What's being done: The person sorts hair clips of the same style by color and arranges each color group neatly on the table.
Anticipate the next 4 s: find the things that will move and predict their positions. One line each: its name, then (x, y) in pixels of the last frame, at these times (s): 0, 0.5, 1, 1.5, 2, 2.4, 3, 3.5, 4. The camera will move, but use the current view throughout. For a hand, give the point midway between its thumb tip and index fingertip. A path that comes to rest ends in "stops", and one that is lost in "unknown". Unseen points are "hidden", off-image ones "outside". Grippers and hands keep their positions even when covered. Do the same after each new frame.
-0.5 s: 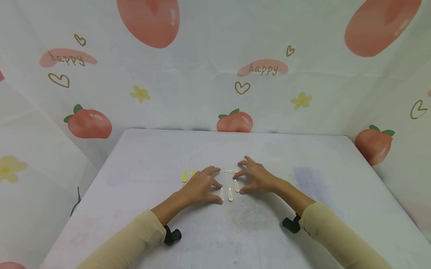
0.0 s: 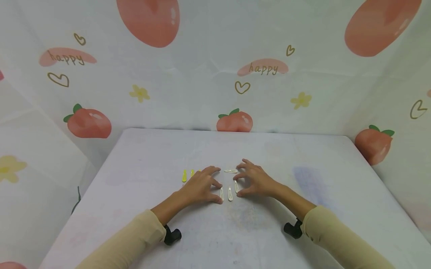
white snap hair clip: (230, 171) (230, 171) (230, 171) (231, 172) (231, 171) (231, 171) (244, 185) (245, 192) (244, 193)
right hand: (233, 189) (234, 194) (235, 182) (235, 176) (231, 174) (228, 173) (241, 188) (241, 194) (241, 196)

